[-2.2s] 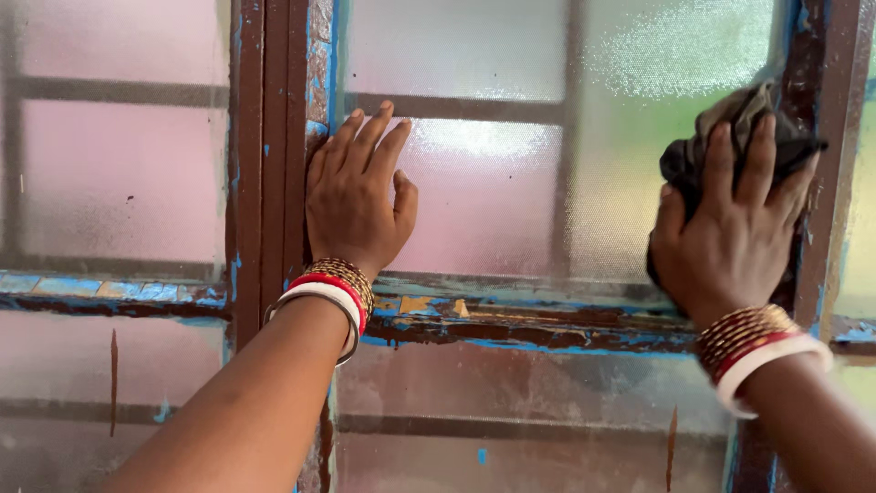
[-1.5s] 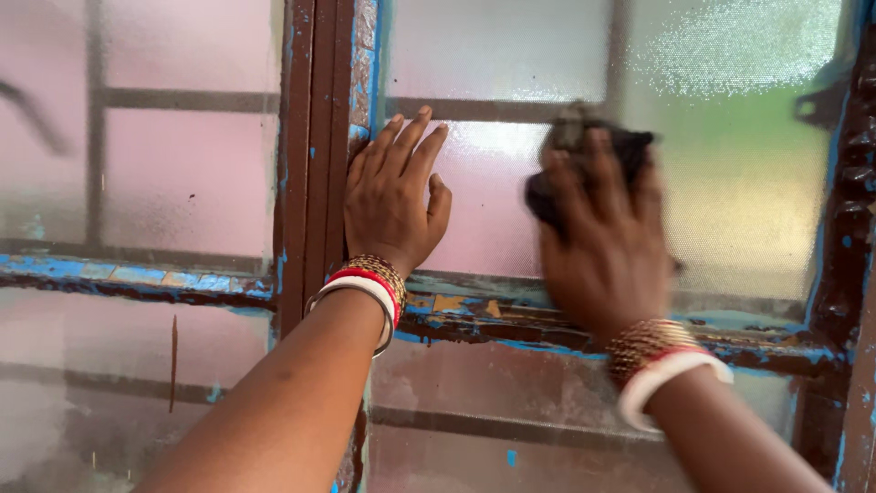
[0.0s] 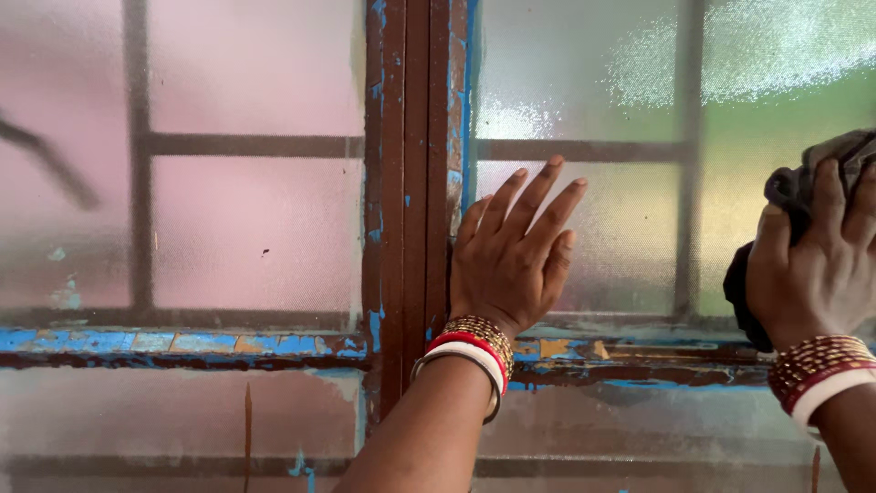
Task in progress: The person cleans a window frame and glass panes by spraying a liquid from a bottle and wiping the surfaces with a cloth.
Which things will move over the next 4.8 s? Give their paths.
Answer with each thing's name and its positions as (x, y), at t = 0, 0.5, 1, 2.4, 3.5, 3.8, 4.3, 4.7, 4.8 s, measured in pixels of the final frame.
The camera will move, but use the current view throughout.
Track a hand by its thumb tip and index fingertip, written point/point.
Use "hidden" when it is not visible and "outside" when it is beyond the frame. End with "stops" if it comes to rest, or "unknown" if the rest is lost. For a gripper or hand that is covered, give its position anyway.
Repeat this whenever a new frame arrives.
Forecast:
dark crumpled cloth: (808, 226) (563, 213) (575, 228) (520, 150) (528, 212) (661, 228) (683, 227) (692, 164) (720, 147)
left hand: (562, 229)/(578, 176) (590, 277)/(594, 189) (599, 262)/(598, 205) (553, 159)/(567, 88) (567, 239)/(568, 173) (700, 256)/(698, 189) (716, 217)/(673, 166) (619, 214)/(608, 153) (600, 223)/(592, 162)
right hand: (774, 209)/(833, 163) (601, 203)/(595, 152) (685, 245)/(680, 187) (701, 252)/(688, 214) (740, 236)/(743, 210) (745, 233)/(744, 204) (658, 269)/(710, 204) (633, 203)/(682, 121) (655, 187)/(709, 108)

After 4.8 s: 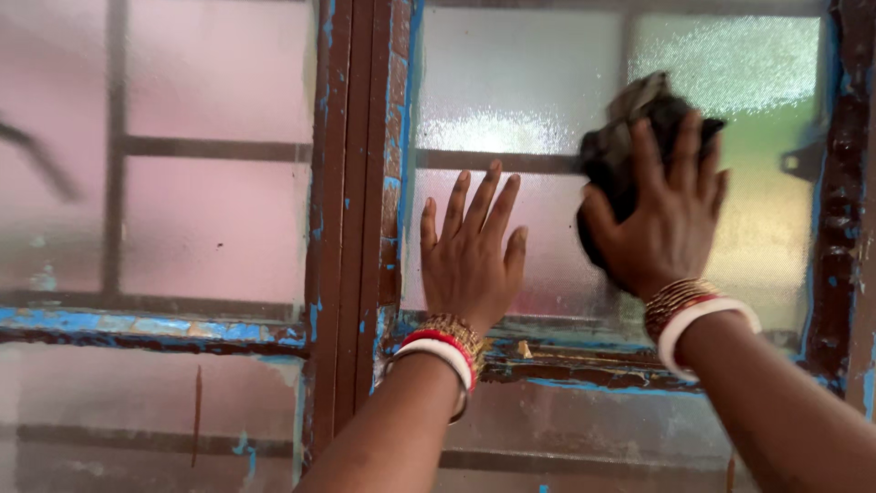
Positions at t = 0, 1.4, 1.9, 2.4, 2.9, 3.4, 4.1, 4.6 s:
dark crumpled cloth: (643, 162) (750, 250) (711, 130) (765, 215) (573, 179) (782, 242) (608, 159) (748, 213)
left hand: (527, 228)/(520, 172) (521, 249)/(516, 190) (520, 256)/(514, 204) (521, 257)/(514, 202) (499, 253)/(495, 201) (494, 255)/(478, 192) (483, 254)/(474, 200) (486, 255)/(478, 200)
right hand: (585, 197)/(634, 124) (694, 256)/(731, 200) (664, 147)/(690, 92) (710, 233)/(739, 180) (545, 226)/(548, 167) (727, 263)/(764, 215) (573, 194)/(578, 136) (692, 216)/(734, 175)

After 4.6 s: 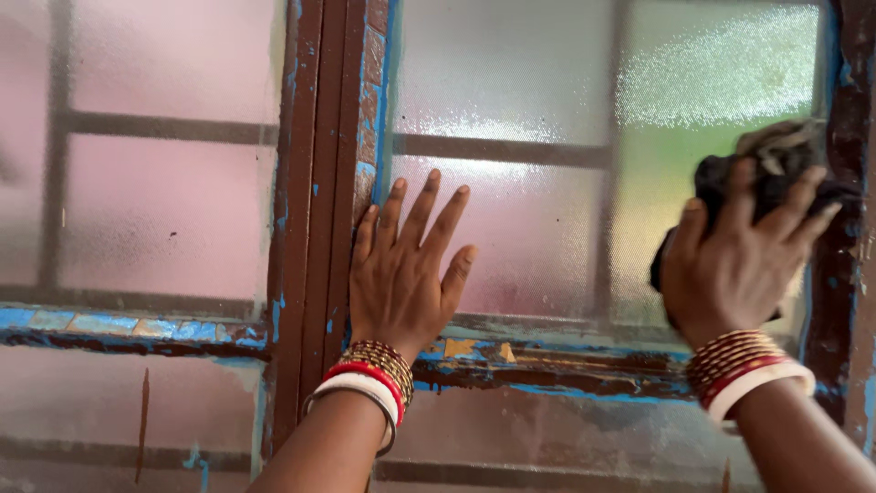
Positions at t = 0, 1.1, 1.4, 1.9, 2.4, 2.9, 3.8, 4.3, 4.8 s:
dark crumpled cloth: (750, 205) (473, 219) (470, 214) (434, 190) (440, 189) (601, 193) (595, 244) (450, 211) (565, 213)
left hand: (471, 248)/(463, 188) (524, 245)/(487, 181) (557, 217)/(500, 165) (480, 222)/(470, 169) (504, 215)/(484, 164) (650, 234)/(656, 179) (642, 298)/(645, 229) (507, 256)/(503, 204) (627, 244)/(603, 192)
right hand: (691, 209)/(735, 165) (646, 231)/(652, 187) (648, 237)/(650, 196) (652, 239)/(654, 198) (651, 240)/(652, 204) (677, 235)/(685, 188) (672, 234)/(672, 215) stops

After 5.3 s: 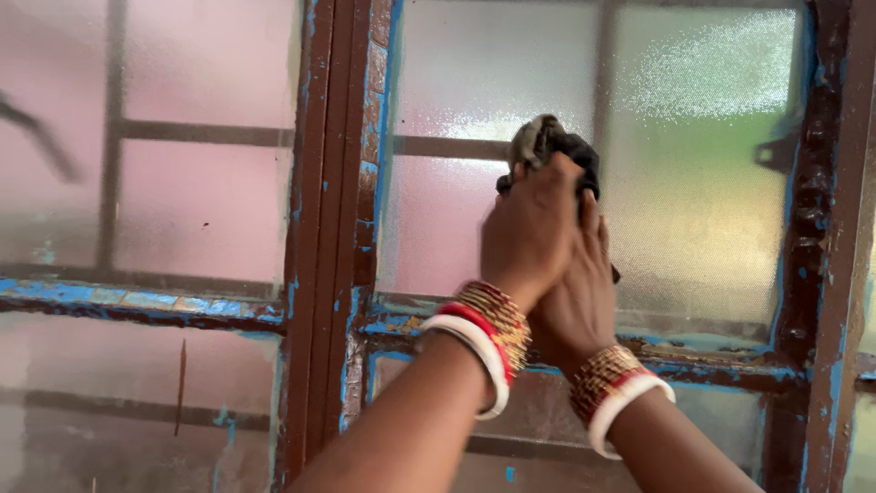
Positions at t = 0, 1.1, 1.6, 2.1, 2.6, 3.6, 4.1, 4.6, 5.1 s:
dark crumpled cloth: (552, 185) (613, 194) (781, 198) (773, 172) (529, 183) (561, 168) (693, 201) (652, 216) (790, 199)
left hand: (564, 168)/(579, 171) (503, 236)/(489, 177) (504, 248)/(493, 186) (504, 249)/(493, 190) (480, 239)/(455, 179) (465, 195)/(434, 134) (454, 199)/(434, 135) (474, 203)/(436, 135) (475, 217)/(443, 147)
right hand: (505, 266)/(553, 187) (562, 227)/(571, 165) (717, 218)/(746, 159) (700, 180)/(740, 123) (499, 227)/(498, 168) (512, 205)/(527, 145) (638, 241)/(654, 177) (592, 245)/(629, 188) (714, 222)/(753, 168)

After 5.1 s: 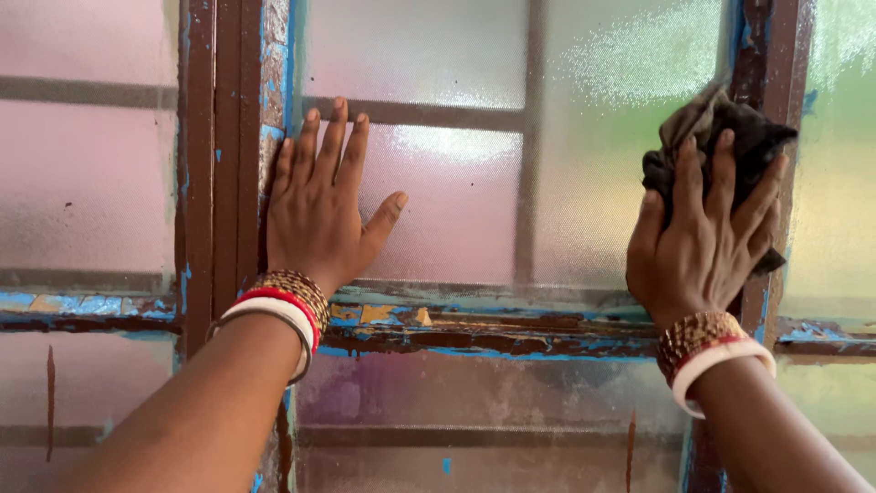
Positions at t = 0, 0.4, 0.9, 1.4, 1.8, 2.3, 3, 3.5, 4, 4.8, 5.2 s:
dark crumpled cloth: (719, 167) (558, 153) (580, 132) (515, 114) (377, 190) (386, 199) (330, 160) (325, 138) (474, 187) (467, 216) (308, 219)
left hand: (402, 194)/(362, 114) (399, 194)/(356, 115) (381, 191)/(358, 121) (406, 223)/(385, 142) (415, 229)/(397, 149) (428, 215)/(407, 161) (390, 163)/(367, 72) (386, 148)/(369, 71) (510, 221)/(513, 146) (501, 243)/(499, 173) (368, 235)/(352, 165)
right hand: (648, 193)/(684, 136) (497, 184)/(537, 117) (529, 173)/(542, 103) (465, 134)/(485, 80) (430, 134)/(426, 84) (533, 186)/(534, 130) (534, 187)/(534, 131) (533, 186)/(535, 130) (545, 184)/(539, 131) stops

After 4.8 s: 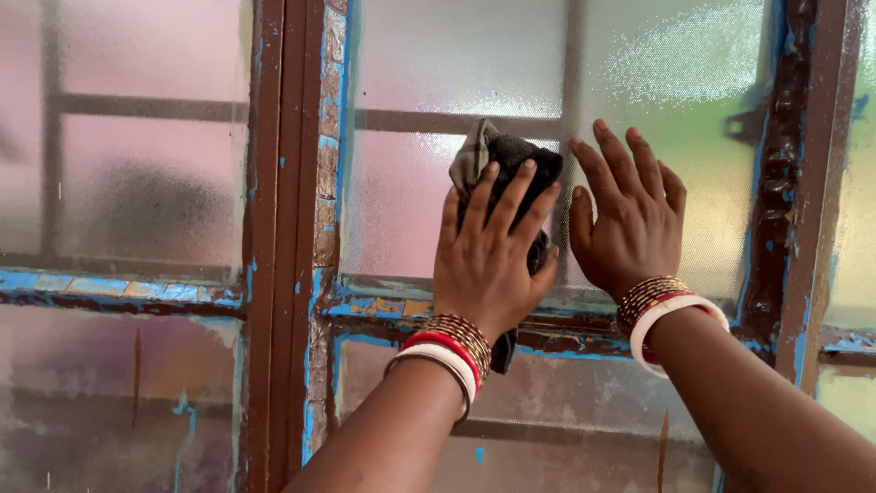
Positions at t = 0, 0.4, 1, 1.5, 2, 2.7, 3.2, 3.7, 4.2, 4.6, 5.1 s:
dark crumpled cloth: (506, 219) (360, 220) (370, 110) (368, 198) (564, 170) (369, 170) (527, 182) (546, 180) (531, 157) (550, 113) (633, 178)
left hand: (539, 246)/(538, 179) (414, 235)/(401, 170) (427, 112)/(405, 44) (421, 201)/(404, 134) (610, 187)/(604, 123) (424, 170)/(402, 107) (574, 200)/(554, 131) (604, 178)/(592, 124) (462, 166)/(471, 137) (449, 225)/(463, 179) (456, 241)/(462, 182)
right hand: (581, 190)/(578, 143) (582, 192)/(580, 144) (582, 195)/(579, 147) (583, 194)/(581, 148) (621, 173)/(632, 130) (616, 180)/(617, 156) (603, 177)/(610, 156) (595, 220)/(616, 168) (480, 201)/(508, 140) (532, 167)/(545, 110) (587, 231)/(618, 166)

